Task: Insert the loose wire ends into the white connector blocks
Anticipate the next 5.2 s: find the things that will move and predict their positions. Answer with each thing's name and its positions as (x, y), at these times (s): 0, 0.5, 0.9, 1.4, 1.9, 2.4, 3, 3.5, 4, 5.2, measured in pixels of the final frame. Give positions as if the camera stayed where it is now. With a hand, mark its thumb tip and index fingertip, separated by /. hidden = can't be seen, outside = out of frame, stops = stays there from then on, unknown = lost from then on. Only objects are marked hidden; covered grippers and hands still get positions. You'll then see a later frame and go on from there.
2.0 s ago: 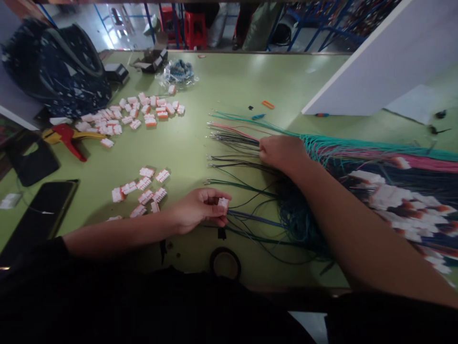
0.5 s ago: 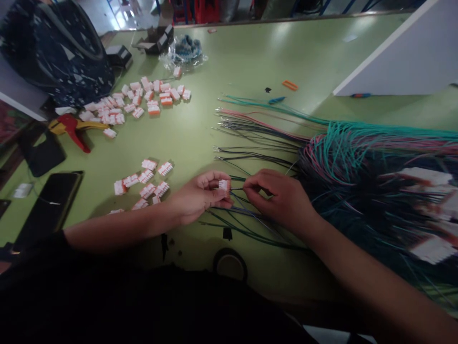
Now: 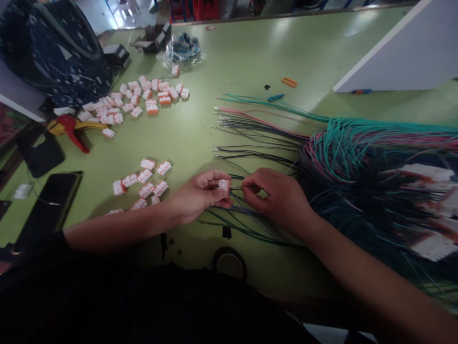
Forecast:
white connector block: (224, 185) (227, 191) (229, 192) (230, 195) (230, 195) (230, 195) (225, 181) (224, 181) (225, 182) (229, 187)
dark gray wire: (238, 188) (234, 193) (242, 196) hidden hidden hidden hidden hidden hidden hidden
dark gray wire: hidden hidden hidden (250, 127) (246, 121) (264, 115) (241, 176) (238, 180) (238, 181) (244, 189)
left hand: (232, 192)/(229, 180) (233, 196)/(233, 186) (238, 198)/(236, 188) (241, 201)/(237, 193) (240, 203)/(236, 192) (241, 201)/(236, 192) (232, 187)/(229, 175) (231, 187)/(228, 176) (233, 187)/(230, 176) (241, 194)/(236, 182)
right hand: (244, 186)/(243, 193) (234, 192)/(233, 198) (270, 146)/(265, 152) (262, 132)/(258, 133) (259, 124)/(253, 124) (276, 114)/(272, 114) (249, 173)/(248, 179) (247, 179)/(248, 186) (245, 181)/(247, 186) (266, 119)/(265, 123)

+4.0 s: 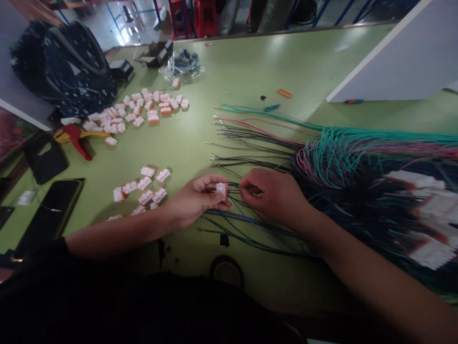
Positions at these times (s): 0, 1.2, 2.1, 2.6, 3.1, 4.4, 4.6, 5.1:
dark gray wire: (234, 188) (239, 196) hidden hidden hidden hidden hidden hidden
pink wire: hidden (252, 124) (234, 177) (235, 183) (235, 184) (242, 189) stops
left hand: (229, 194)/(227, 184) (236, 201)/(233, 189) (231, 192)/(227, 179) (230, 192)/(223, 180) (229, 192)/(225, 181) (235, 196)/(229, 186) (237, 198)/(230, 188) (239, 196)/(231, 188)
right hand: (241, 188)/(243, 193) (262, 128)/(261, 131) (241, 178)/(239, 181) (244, 180)/(243, 184) (243, 178)/(245, 185) unknown

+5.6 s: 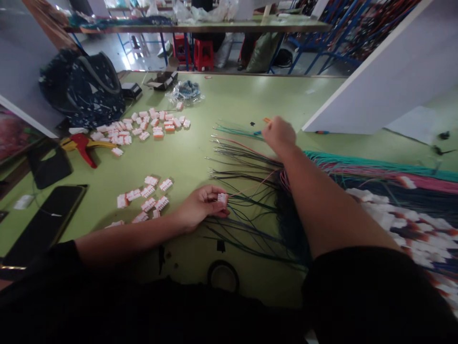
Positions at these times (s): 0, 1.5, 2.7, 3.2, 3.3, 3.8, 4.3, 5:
white connector block: (223, 199) (223, 198) (224, 204) (230, 214) (230, 214) (224, 204) (223, 202) (222, 200)
teal wire: (258, 135) hidden (237, 196) (239, 200) (239, 200) (238, 195) (234, 199) (232, 196)
left hand: (230, 204)/(225, 195) (233, 203)/(225, 196) (230, 209)/(227, 199) (232, 217)/(237, 213) (232, 217)/(238, 213) (227, 211)/(227, 202) (228, 208)/(225, 198) (228, 204)/(226, 196)

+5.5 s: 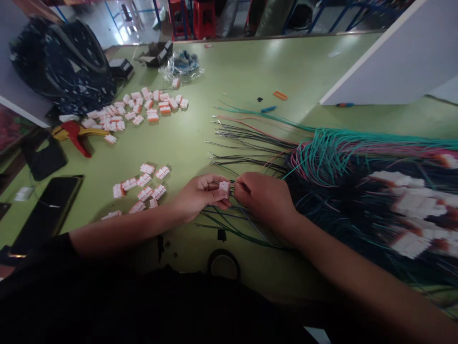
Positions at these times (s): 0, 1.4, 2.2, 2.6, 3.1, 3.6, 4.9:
white connector block: (224, 187) (226, 178) (267, 158) (306, 145) (368, 153) (344, 151) (380, 178)
black tape roll: (223, 268) (223, 268) (223, 268) (223, 268) (223, 268) (223, 268) (345, 217)
left hand: (231, 193)/(229, 184) (231, 184)/(228, 174) (272, 164)/(268, 153) (311, 170)/(313, 178) (332, 182)/(331, 178) (308, 178)/(307, 175) (316, 196)/(317, 196)
right hand: (238, 183)/(239, 192) (230, 197)/(228, 166) (275, 182)/(277, 185) (292, 185)/(283, 178) (344, 154)/(337, 150) unknown

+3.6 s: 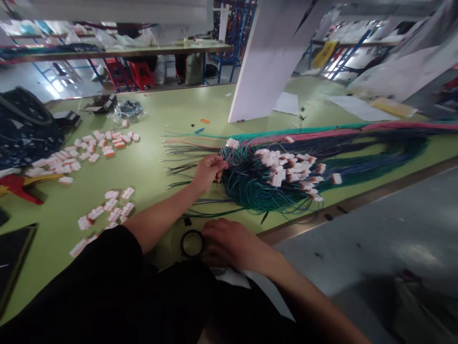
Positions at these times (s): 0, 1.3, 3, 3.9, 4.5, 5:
white connector block: (232, 143) (247, 152) (243, 153) (249, 143) (219, 146) (233, 167)
black tape roll: (192, 244) (243, 175) (238, 172) (232, 170) (228, 170) (217, 177)
left hand: (225, 163)/(223, 161) (230, 171)/(229, 169) (231, 166)/(227, 165) (246, 186)/(234, 159) (223, 158)/(219, 165) (221, 161)/(224, 162)

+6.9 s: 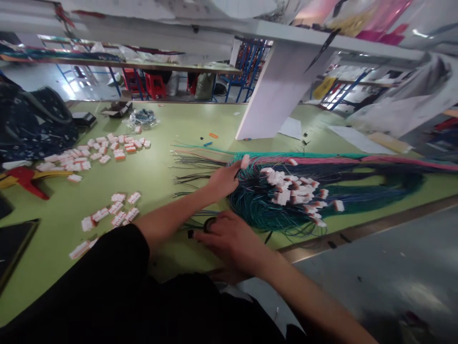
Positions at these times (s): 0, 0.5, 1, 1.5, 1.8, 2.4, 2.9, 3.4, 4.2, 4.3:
white connector block: (245, 161) (268, 173) (267, 169) (266, 164) (263, 163) stops
black tape roll: (212, 226) (182, 241) (152, 256) stops
left hand: (237, 177)/(242, 169) (253, 185)/(256, 186) unknown
right hand: (205, 241)/(195, 237) (162, 267)/(154, 269) (231, 220)/(224, 219) (223, 195)/(226, 177) (229, 185)/(229, 172) (238, 177)/(233, 173) (238, 174)/(232, 172) (262, 174)/(264, 180) (237, 183)/(230, 183) (206, 217)/(203, 216)

